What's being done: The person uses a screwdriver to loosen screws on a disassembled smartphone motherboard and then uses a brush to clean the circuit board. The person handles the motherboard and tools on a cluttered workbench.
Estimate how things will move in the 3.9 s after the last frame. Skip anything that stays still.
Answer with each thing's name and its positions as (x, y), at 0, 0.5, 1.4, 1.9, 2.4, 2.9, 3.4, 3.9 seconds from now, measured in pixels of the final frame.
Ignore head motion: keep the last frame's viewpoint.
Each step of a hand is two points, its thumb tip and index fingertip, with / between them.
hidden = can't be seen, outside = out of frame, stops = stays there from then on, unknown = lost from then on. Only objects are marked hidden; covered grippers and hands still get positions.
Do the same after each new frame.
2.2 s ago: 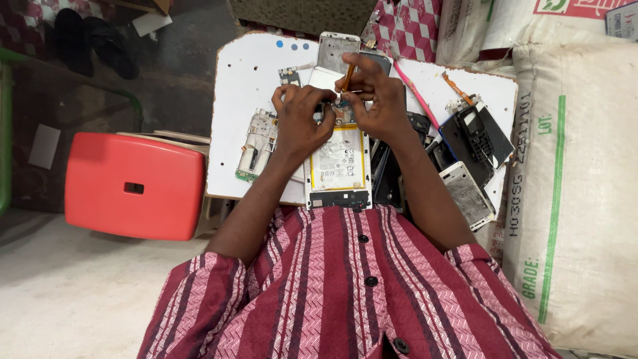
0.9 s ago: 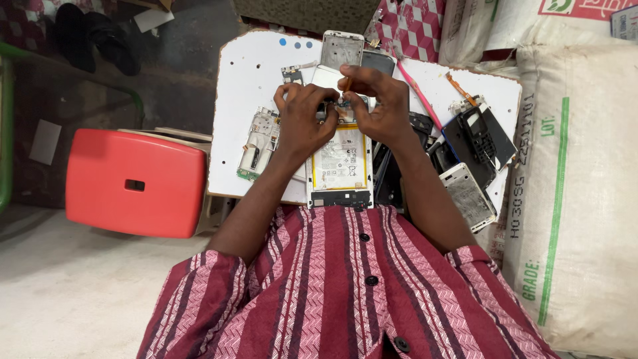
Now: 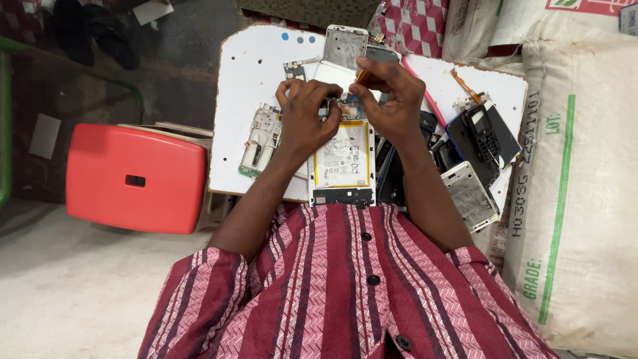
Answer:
orange precision screwdriver: (359, 79) (353, 80) (380, 67) (380, 60) (376, 53) (376, 56) (386, 59) (386, 65)
right hand: (351, 86)/(359, 58) (350, 89)/(353, 63) (378, 72)/(398, 36) (377, 64)/(395, 22) (373, 53)/(382, 15) (371, 57)/(380, 25) (380, 58)/(403, 29) (380, 59)/(401, 45)

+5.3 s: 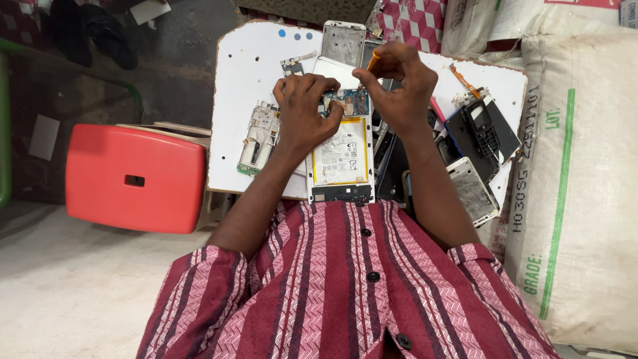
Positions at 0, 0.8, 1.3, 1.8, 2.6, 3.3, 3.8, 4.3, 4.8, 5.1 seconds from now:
orange precision screwdriver: (370, 66) (358, 71) (354, 74) (353, 73) (352, 72) (350, 72) (347, 69) (349, 72) (352, 74) (343, 75)
right hand: (355, 68)/(376, 47) (350, 80)/(371, 50) (345, 85)/(366, 55) (344, 81)/(364, 56) (340, 79)/(354, 61) (341, 78)/(355, 61) (338, 86)/(353, 54) (343, 78)/(356, 57) (346, 80)/(358, 58) (342, 85)/(349, 62)

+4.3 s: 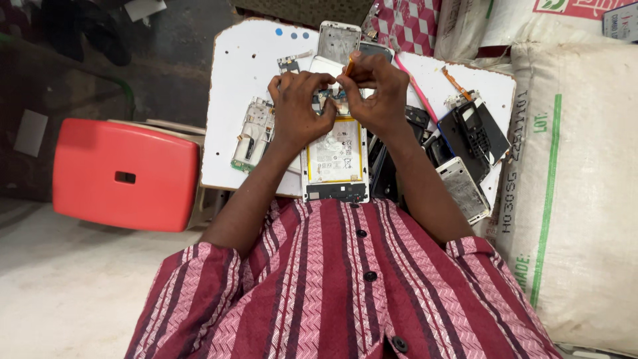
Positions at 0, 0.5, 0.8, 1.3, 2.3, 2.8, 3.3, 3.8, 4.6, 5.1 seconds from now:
orange precision screwdriver: (346, 71) (349, 74) (340, 76) (347, 67) (346, 73) (346, 73) (347, 77) (359, 70) (491, 115) (577, 129)
left hand: (329, 104)/(330, 82) (329, 104)/(331, 82) (329, 102)/(329, 78) (330, 102)/(329, 81) (332, 104)/(330, 83) (331, 105)/(330, 83) (330, 105)/(330, 83) (332, 104)/(333, 82) (333, 102)/(337, 80) (339, 100)/(343, 88)
right hand: (340, 76)/(353, 56) (342, 79)/(355, 56) (338, 84)/(345, 60) (341, 76)/(356, 54) (342, 81)/(355, 56) (344, 78)/(359, 59) (342, 83)/(353, 63) (352, 80)/(374, 51) (468, 122)/(512, 106) (506, 143)/(522, 131)

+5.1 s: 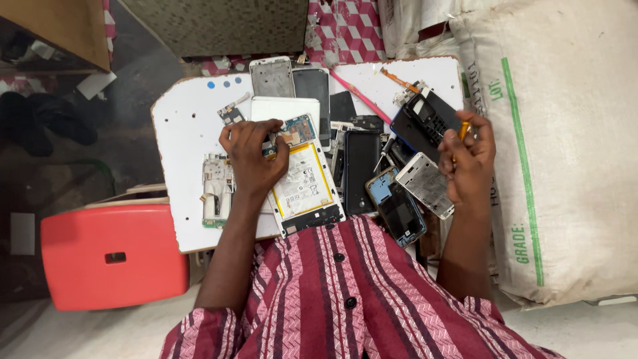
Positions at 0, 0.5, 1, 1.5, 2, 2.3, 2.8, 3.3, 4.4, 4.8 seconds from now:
orange precision screwdriver: (462, 135) (434, 131) (346, 176) (341, 202) stops
black and white screwdriver: (391, 158) (391, 158) (391, 158) (393, 164) (392, 147) (393, 141) (345, 186) (305, 166) (292, 103) (281, 99)
left hand: (279, 138)/(279, 127) (281, 136)/(282, 129) (275, 136)/(279, 130) (271, 140)/(276, 132) (268, 140)/(274, 132) (269, 140)/(274, 133) (267, 141)/(273, 134) (277, 146)/(283, 139) (269, 143)/(272, 134) (270, 141)/(272, 132)
right hand: (448, 133)/(460, 117) (422, 130)/(429, 120) (347, 162)/(355, 136) (390, 162)/(385, 152) (391, 153)/(380, 149) (404, 129)/(403, 118) (354, 166)/(342, 145) (306, 154)/(307, 145) (289, 120)/(318, 63) (283, 114)/(303, 66)

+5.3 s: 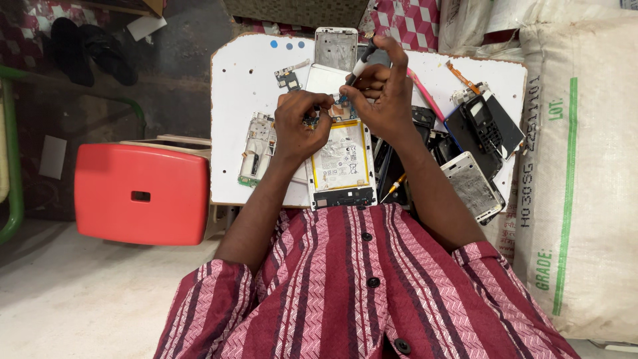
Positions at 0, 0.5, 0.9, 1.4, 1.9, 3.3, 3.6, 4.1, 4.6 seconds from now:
black and white screwdriver: (359, 67) (348, 75) (344, 70) (340, 73) (343, 73) (341, 72) (341, 75) (347, 72) (341, 81)
right hand: (343, 87)/(378, 40) (335, 93)/(360, 51) (334, 83)/(347, 50) (335, 85)/(342, 51) (327, 86)/(340, 56) (331, 85)/(339, 62) (340, 79)/(343, 55) (335, 82)/(348, 57) (342, 87)/(346, 65)

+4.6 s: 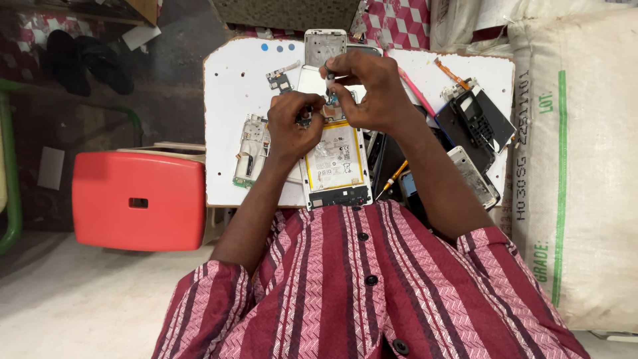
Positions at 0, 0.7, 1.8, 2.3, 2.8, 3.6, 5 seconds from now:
black and white screwdriver: (330, 80) (329, 78) (331, 79) (327, 79) (334, 75) (343, 85) (346, 74)
right hand: (331, 86)/(334, 64) (324, 91)/(333, 65) (328, 87)/(332, 63) (328, 86)/(331, 63) (323, 89)/(333, 62) (329, 89)/(340, 62) (334, 85)/(346, 51)

